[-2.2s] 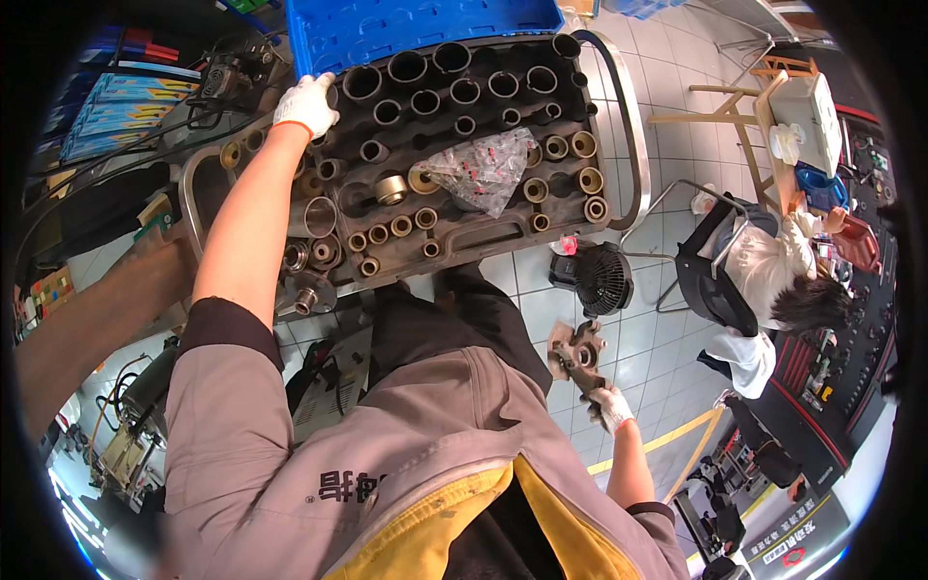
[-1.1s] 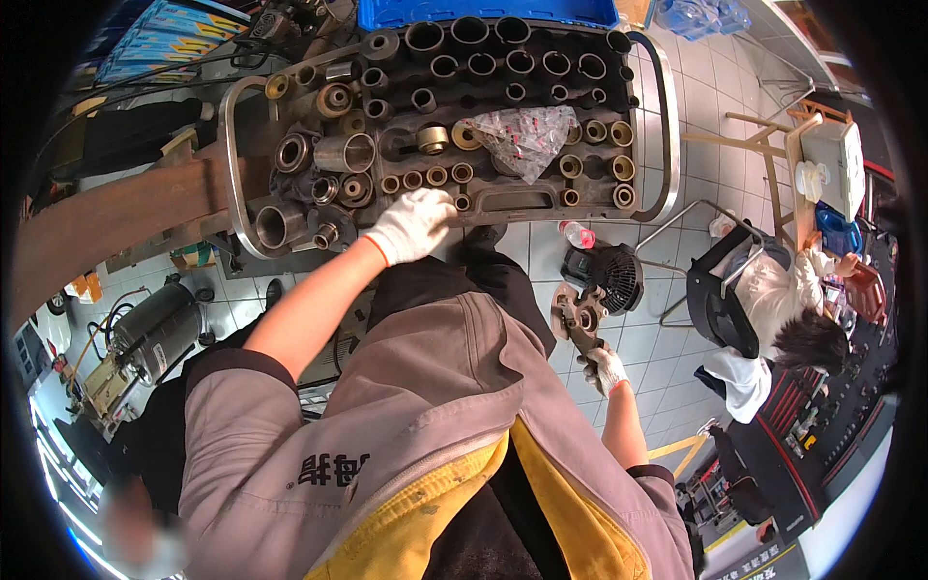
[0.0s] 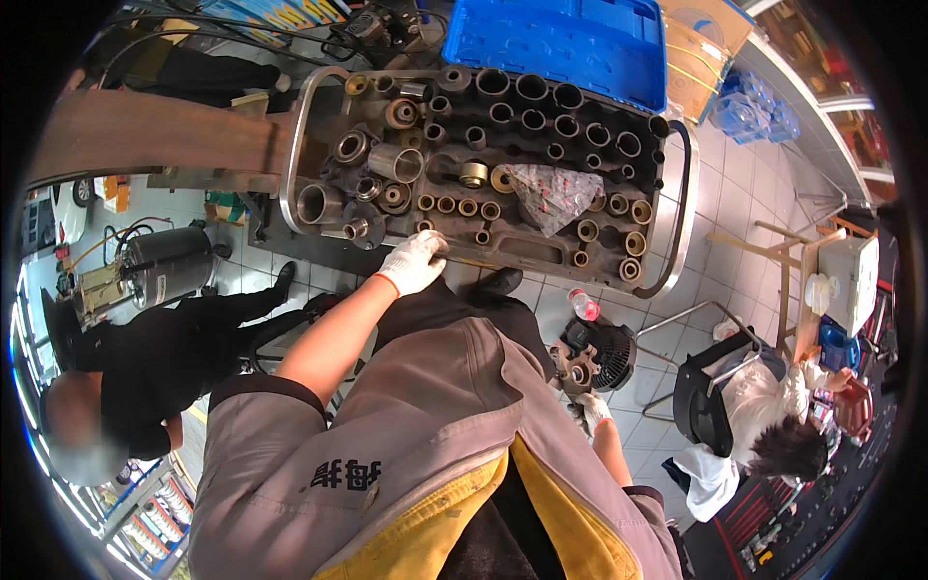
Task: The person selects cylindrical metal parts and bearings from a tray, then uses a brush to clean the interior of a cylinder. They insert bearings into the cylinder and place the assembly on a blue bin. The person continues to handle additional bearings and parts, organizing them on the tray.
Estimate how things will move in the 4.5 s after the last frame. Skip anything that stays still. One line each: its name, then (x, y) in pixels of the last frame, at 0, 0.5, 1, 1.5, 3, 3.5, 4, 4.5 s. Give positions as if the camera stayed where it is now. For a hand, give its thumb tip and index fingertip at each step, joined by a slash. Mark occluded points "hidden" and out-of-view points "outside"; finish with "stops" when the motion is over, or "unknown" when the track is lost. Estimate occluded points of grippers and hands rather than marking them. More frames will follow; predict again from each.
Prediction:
steering knuckle with dust shield: (576, 373) (584, 358) (555, 408) (494, 446) hidden (547, 337) (490, 165) (515, 189)
blue tool case lid: (558, 43) (558, 43) (558, 43) (543, 79) (546, 170) stops
large notched steel sleeve: (320, 203) (320, 203) (320, 203) (320, 203) (320, 203) (321, 202) (329, 201) (313, 181)
left hand: (442, 263)/(443, 251) (382, 168)/(379, 162) (416, 17)/(416, 21) (469, 18)/(474, 26) (387, 235)/(394, 210) (331, 217)/(321, 179) (326, 223)/(329, 179) (312, 203)/(294, 155)
right hand: (578, 400)/(576, 393) (588, 392)/(586, 392) (547, 454)/(539, 457) (466, 506)/(467, 505) (574, 422)/(573, 419) (545, 414)/(531, 381) (504, 238)/(474, 212) (525, 249)/(494, 236)

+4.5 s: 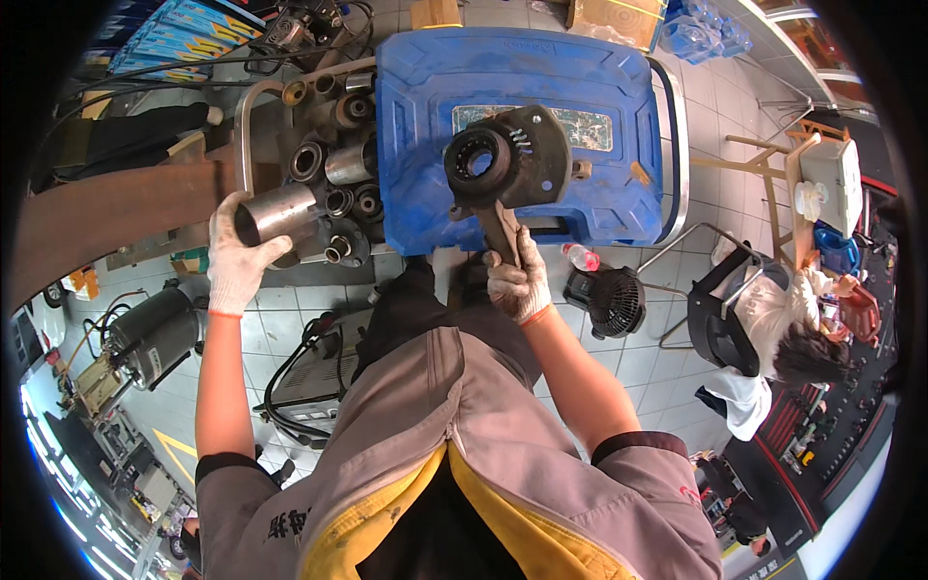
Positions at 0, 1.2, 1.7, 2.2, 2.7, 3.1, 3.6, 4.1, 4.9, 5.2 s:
steering knuckle with dust shield: (500, 164) (502, 145) (527, 146) stops
large notched steel sleeve: (277, 215) (485, 110) (540, 99) (548, 98) (530, 85) (548, 120) (546, 123) (541, 143) (530, 162) (537, 155)
left hand: (283, 239)/(247, 193) (479, 145)/(456, 61) (528, 124)/(538, 47) (534, 126)/(549, 46) (536, 143)/(527, 20) (543, 169)/(503, 83) (535, 166)/(507, 84) (515, 158)/(508, 92) (499, 150)/(502, 107) (505, 157)/(503, 98)
right hand: (527, 226)/(491, 220) (522, 190)/(489, 220) (534, 209)/(537, 220) (623, 143)/(621, 138) (503, 147)/(545, 76) (514, 171)/(547, 103) unknown

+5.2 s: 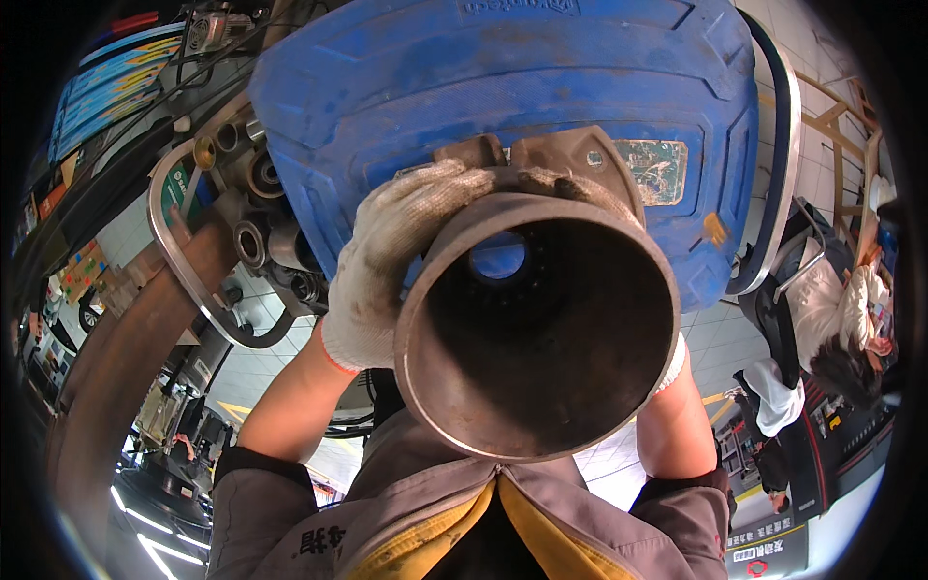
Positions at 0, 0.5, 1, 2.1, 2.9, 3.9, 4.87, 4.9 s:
steering knuckle with dust shield: (529, 162) (529, 162) (529, 162) (529, 162) (529, 162) (529, 162) (571, 215) (570, 215)
large notched steel sleeve: (534, 326) (553, 329) (578, 346) (562, 327) (564, 324) (643, 287) (595, 287) (592, 286)
left hand: (484, 290)/(462, 188) (489, 317)/(470, 189) (494, 316)/(480, 181) (496, 322)/(468, 188) (485, 292)/(469, 177) (391, 317)/(355, 244) (490, 336)/(438, 271) (489, 336)/(439, 272)

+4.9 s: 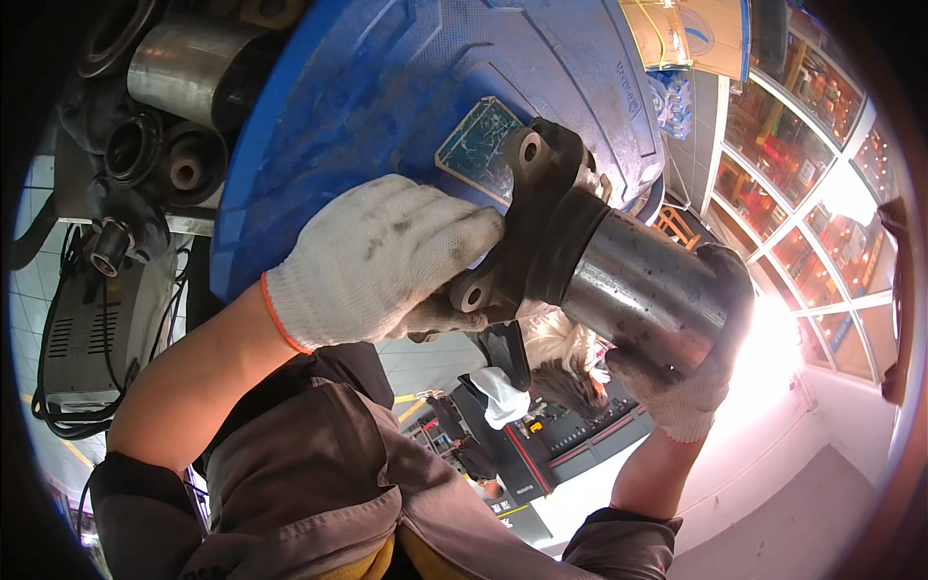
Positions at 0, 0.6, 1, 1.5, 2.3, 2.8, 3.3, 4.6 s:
large notched steel sleeve: (645, 294) (646, 293) (653, 299) (720, 330) (616, 316) stops
left hand: (466, 311)/(497, 230) (466, 309)/(499, 238) (465, 315)/(504, 223) (551, 298)/(637, 198) (536, 265)/(579, 192) (536, 271)/(588, 188) (531, 270)/(594, 192) (509, 280)/(582, 191)
right hand: (605, 348)/(714, 249) (607, 352)/(727, 250) (600, 338)/(729, 241) (589, 340)/(770, 262) (536, 292)/(574, 218) (520, 299)/(555, 228) (515, 291)/(548, 235) unknown

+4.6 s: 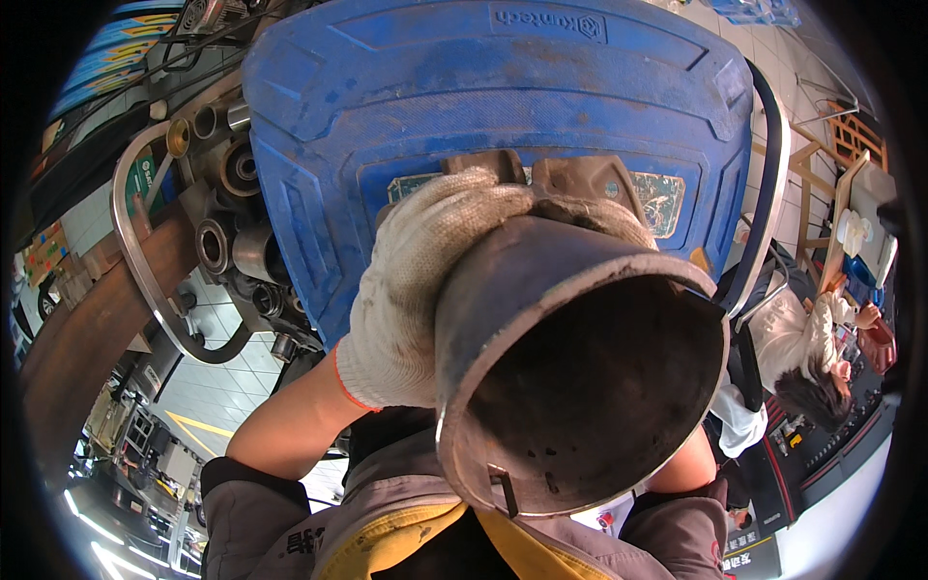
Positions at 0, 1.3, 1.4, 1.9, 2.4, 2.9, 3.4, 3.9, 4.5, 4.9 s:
large notched steel sleeve: (577, 368) (802, 242) (783, 234) (727, 232) (724, 278) (731, 283) stops
smaller shiny steel sleeve: (257, 252) (257, 252) (257, 252) (257, 252) (257, 252) (257, 252) (273, 226) (210, 245) (335, 571) (648, 359)
left hand: (516, 328)/(501, 206) (402, 285)/(332, 192) (338, 237)/(281, 183) (340, 224)/(292, 180) (352, 217)/(302, 185) (330, 389)/(298, 373) (311, 251)/(283, 194) (247, 256)/(213, 205) outside/(299, 571) (393, 503)/(373, 416)

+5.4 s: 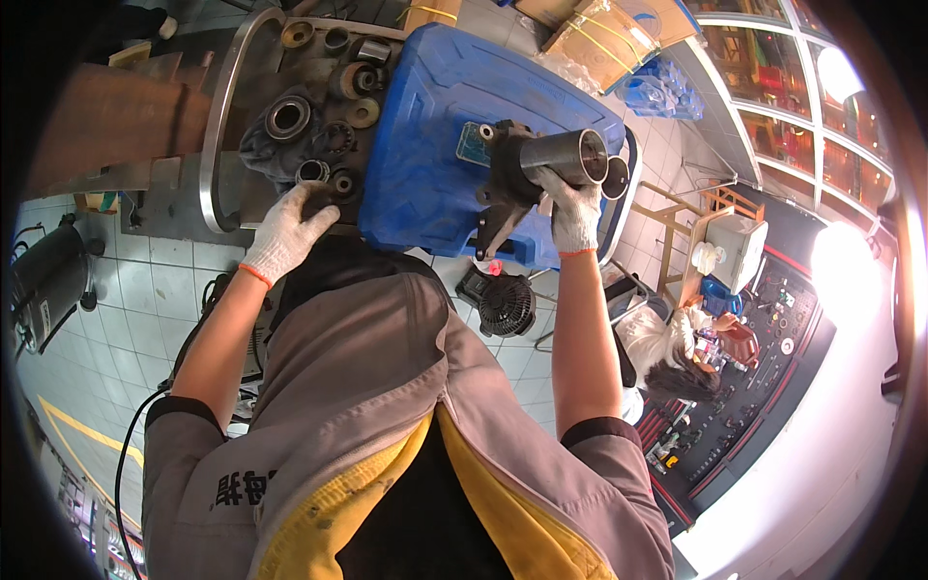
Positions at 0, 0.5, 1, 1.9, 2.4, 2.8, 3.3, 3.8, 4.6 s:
smaller shiny steel sleeve: (564, 157) (564, 158) (563, 157) (587, 164) (464, 207) (358, 211) (254, 95) (308, 54) (308, 57)
left hand: (334, 211)/(325, 190) (320, 202)/(311, 186) (316, 200)/(308, 185) (284, 210)/(277, 198) (395, 259)/(398, 175) (358, 224)/(361, 189) (267, 121)/(226, 88) (321, 68)/(316, 32) (315, 73)/(311, 26)
right hand: (538, 169)/(556, 148) (540, 176)/(554, 151) (535, 179)/(552, 155) (569, 181)/(583, 156) (453, 239)/(452, 199) (396, 243)/(401, 210) (482, 252)/(480, 243) (493, 282)/(493, 276) (498, 277)/(502, 269)

